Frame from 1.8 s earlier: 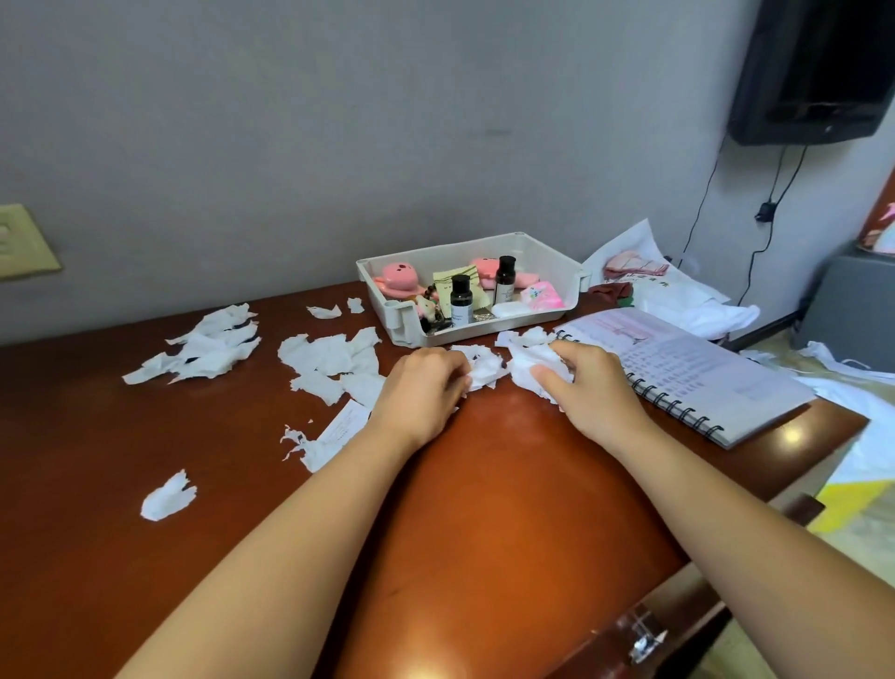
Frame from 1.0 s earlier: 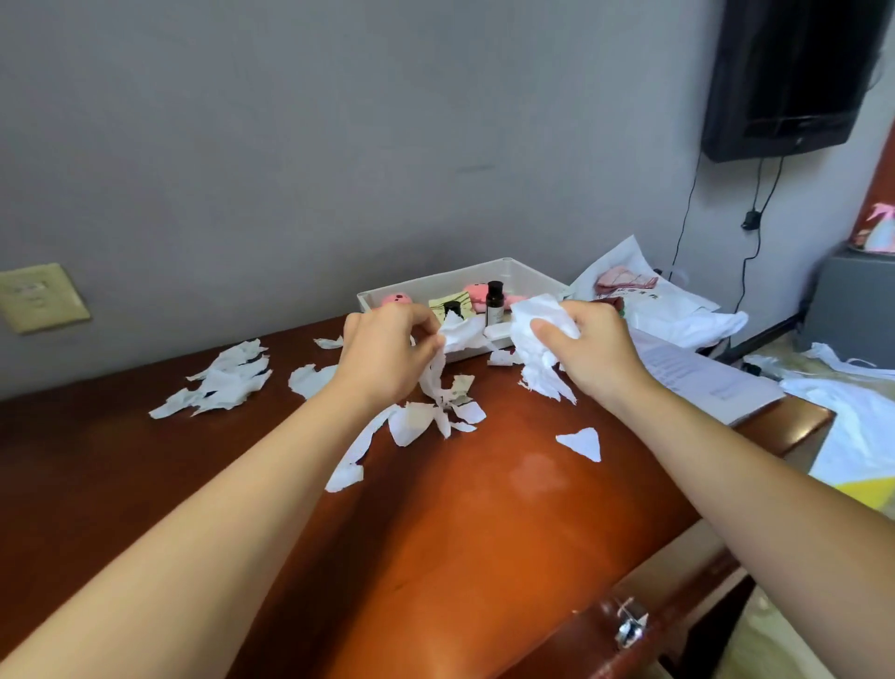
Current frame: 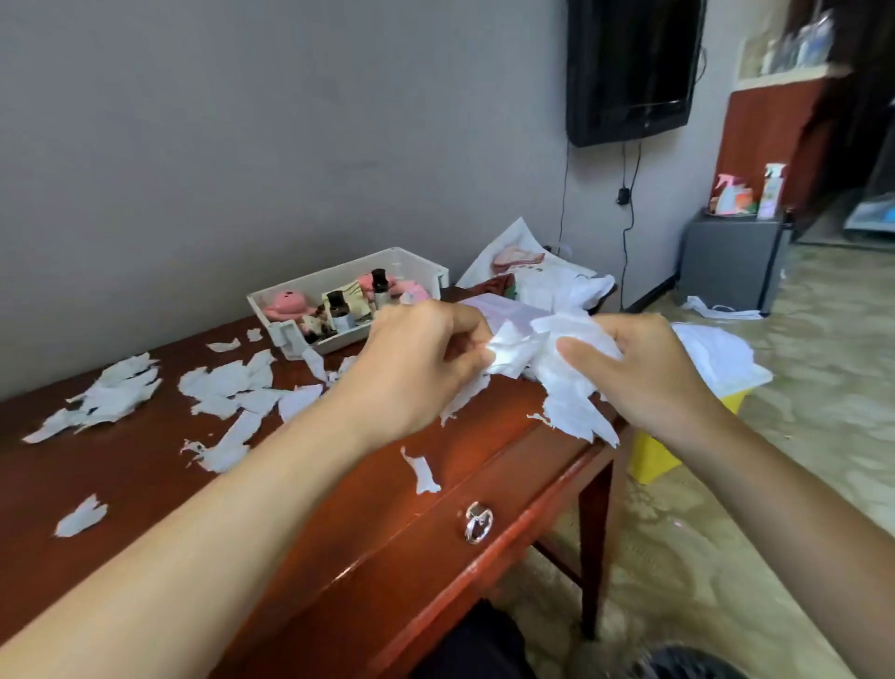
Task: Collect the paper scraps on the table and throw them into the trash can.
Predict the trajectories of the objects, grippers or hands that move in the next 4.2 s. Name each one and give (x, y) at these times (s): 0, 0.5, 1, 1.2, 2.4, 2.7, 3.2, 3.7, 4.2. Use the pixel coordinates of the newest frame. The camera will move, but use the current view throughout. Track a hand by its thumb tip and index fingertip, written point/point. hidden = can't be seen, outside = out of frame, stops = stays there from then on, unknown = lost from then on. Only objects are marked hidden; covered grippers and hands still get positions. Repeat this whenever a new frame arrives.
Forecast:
bunch of white paper scraps: (503, 353) (736, 504) (716, 647) outside hidden hidden hidden hidden hidden
bunch of white paper scraps: (571, 371) (822, 537) (776, 662) outside outside outside hidden hidden hidden
bunch of white paper scraps: hidden hidden hidden hidden hidden hidden hidden (243, 409) (270, 400)
left hand: (493, 346)/(483, 366) (725, 492)/(719, 507) (706, 639)/(703, 647) (710, 678)/outside (650, 539)/(649, 464) (501, 479)/(498, 398) (376, 445)/(376, 441) (260, 412)/(215, 372) (279, 398)/(255, 371)
right hand: (563, 336)/(590, 365) (778, 499)/(818, 543) (771, 654)/(798, 678) outside (662, 493)/(655, 438) (527, 434)/(512, 382) (428, 385)/(422, 384) (365, 342)/(377, 321) (306, 379)/(313, 361)

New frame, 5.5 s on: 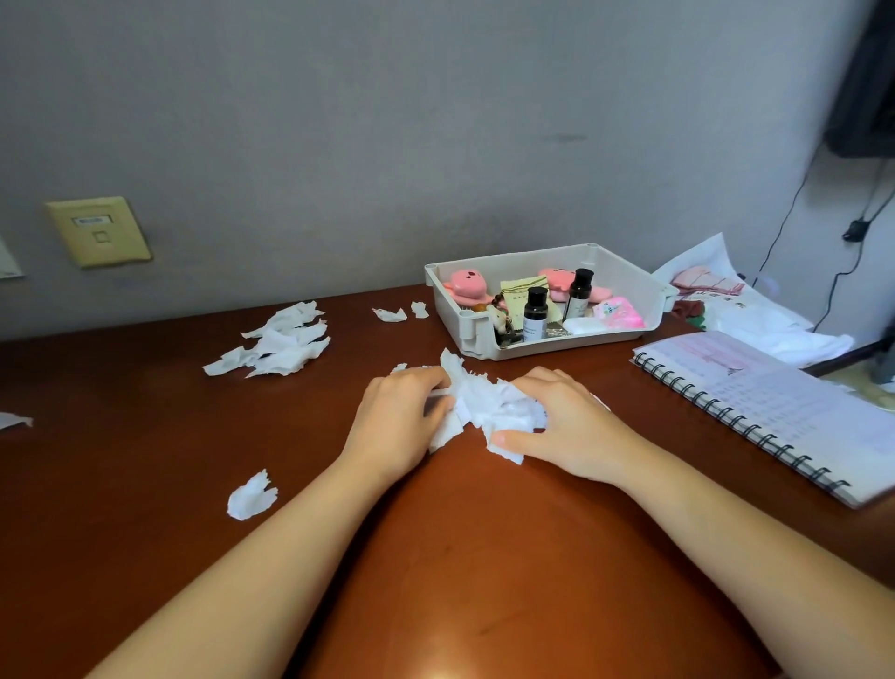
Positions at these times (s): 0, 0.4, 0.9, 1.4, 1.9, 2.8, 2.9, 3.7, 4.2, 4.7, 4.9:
bunch of white paper scraps: (454, 399) (455, 391) (418, 350) (516, 392) (830, 619) outside outside outside outside hidden hidden
bunch of white paper scraps: (509, 413) (517, 405) (554, 353) (631, 370) outside outside outside outside outside hidden hidden
left hand: (445, 386)/(445, 388) (436, 370)/(437, 368) (398, 330)/(400, 335) (495, 374)/(494, 397) (879, 611)/(884, 639) outside outside outside outside (690, 599)/(675, 507) (482, 532)/(469, 449)
right hand: (488, 435)/(502, 412) (525, 414)/(533, 419) (556, 349)/(567, 366) (634, 358)/(641, 374) outside outside outside outside outside (735, 596)/(700, 537) (632, 528)/(625, 541)

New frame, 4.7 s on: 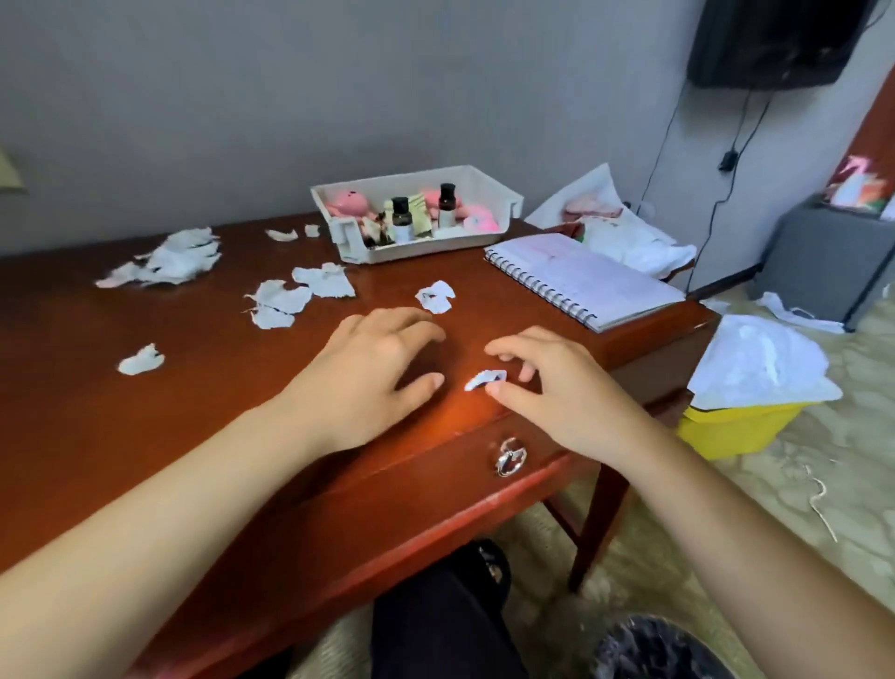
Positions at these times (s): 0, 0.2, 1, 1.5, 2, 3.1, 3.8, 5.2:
bunch of white paper scraps: (277, 302) (277, 302) (277, 302) (279, 299) (264, 282) (268, 277) (246, 292) (198, 321)
bunch of white paper scraps: (324, 280) (324, 280) (324, 280) (312, 275) (301, 270) (302, 278) (328, 283) (333, 278)
left hand: (448, 374)/(455, 327) (321, 359)/(317, 308) (231, 310)/(242, 310) (299, 314)/(275, 260) (271, 283)/(266, 241) (273, 274)/(279, 278) (236, 275)/(259, 271) (213, 281)/(211, 305)
right hand: (488, 377)/(476, 349) (436, 352)/(433, 363) (371, 299)/(345, 287) (311, 280)/(311, 246) (282, 279)/(301, 237) (283, 277)/(279, 270) (333, 275)/(350, 284) (332, 274)/(325, 282)

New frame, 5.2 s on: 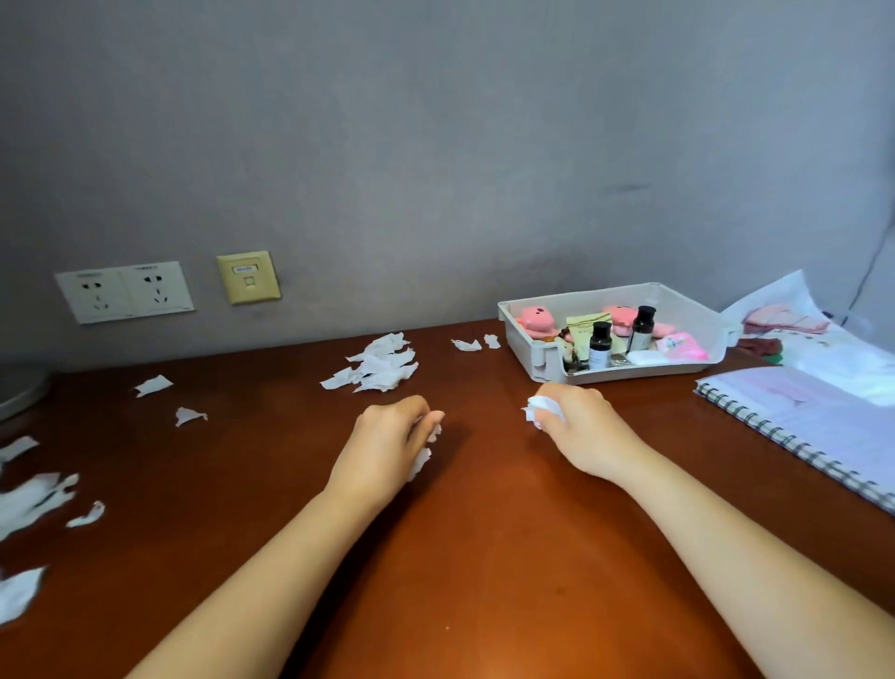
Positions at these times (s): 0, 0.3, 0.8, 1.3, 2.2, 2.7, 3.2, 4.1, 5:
bunch of white paper scraps: (425, 448) (551, 476) outside outside outside outside hidden hidden hidden
bunch of white paper scraps: (543, 409) (661, 446) outside outside outside outside outside hidden hidden
left hand: (439, 408)/(435, 432) (572, 415)/(561, 443) outside outside outside outside outside (358, 392)/(336, 356) (387, 367)/(360, 335)
right hand: (543, 406)/(531, 411) (631, 427)/(651, 455) outside outside outside outside outside (449, 379)/(461, 355) (466, 339)/(455, 345)

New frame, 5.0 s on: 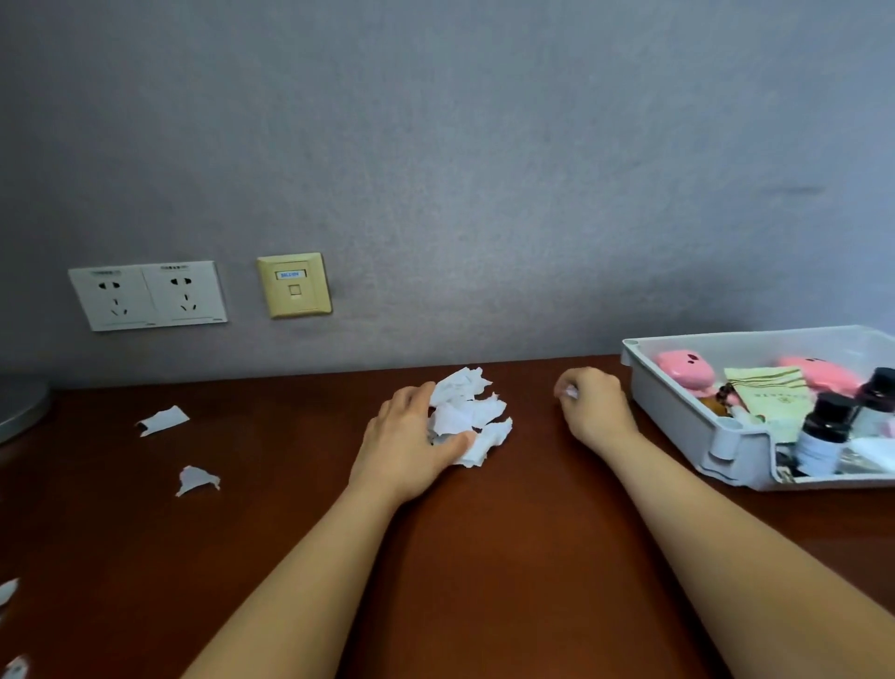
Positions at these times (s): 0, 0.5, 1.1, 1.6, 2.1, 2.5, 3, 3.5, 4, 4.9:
bunch of white paper scraps: (467, 413) (466, 416) (470, 422) (517, 441) (591, 456) outside hidden hidden hidden hidden
bunch of white paper scraps: hidden hidden (459, 451) (421, 461) (410, 404) (699, 514) outside hidden hidden outside
left hand: (472, 426)/(433, 373) (464, 424)/(445, 384) (446, 421)/(445, 422) (401, 454)/(392, 458) (411, 397)/(384, 459) (850, 566)/(780, 650) unknown
right hand: (576, 387)/(558, 393) (445, 379)/(446, 352) (477, 406)/(471, 405) (518, 418)/(507, 422) (593, 420)/(584, 432) outside unknown

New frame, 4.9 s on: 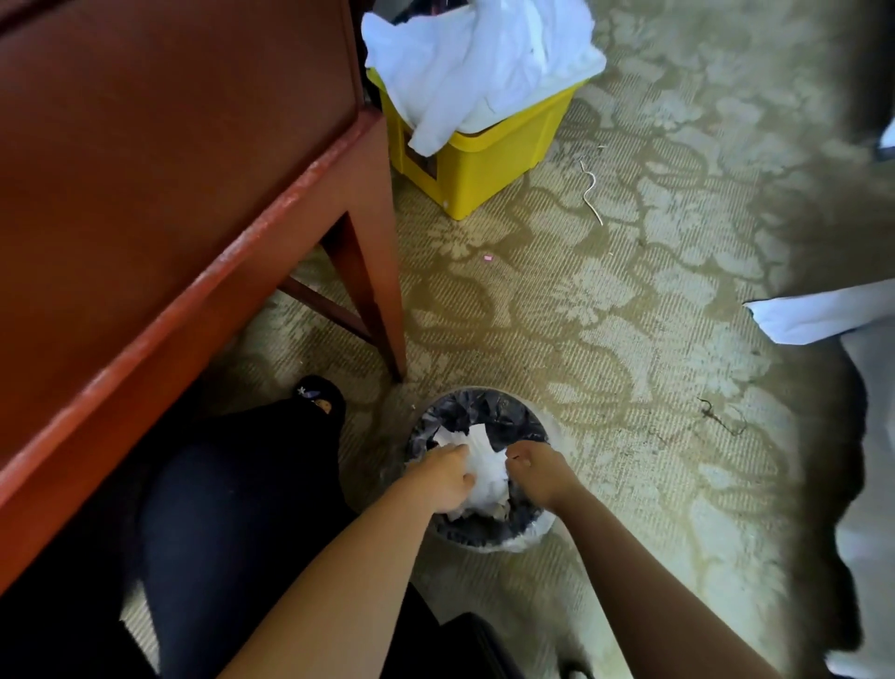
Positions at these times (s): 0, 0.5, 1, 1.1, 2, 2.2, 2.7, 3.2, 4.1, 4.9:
left hand: (475, 470)/(463, 448) (412, 434)/(404, 348) unknown
right hand: (511, 459)/(503, 461) (446, 349)/(451, 355) unknown

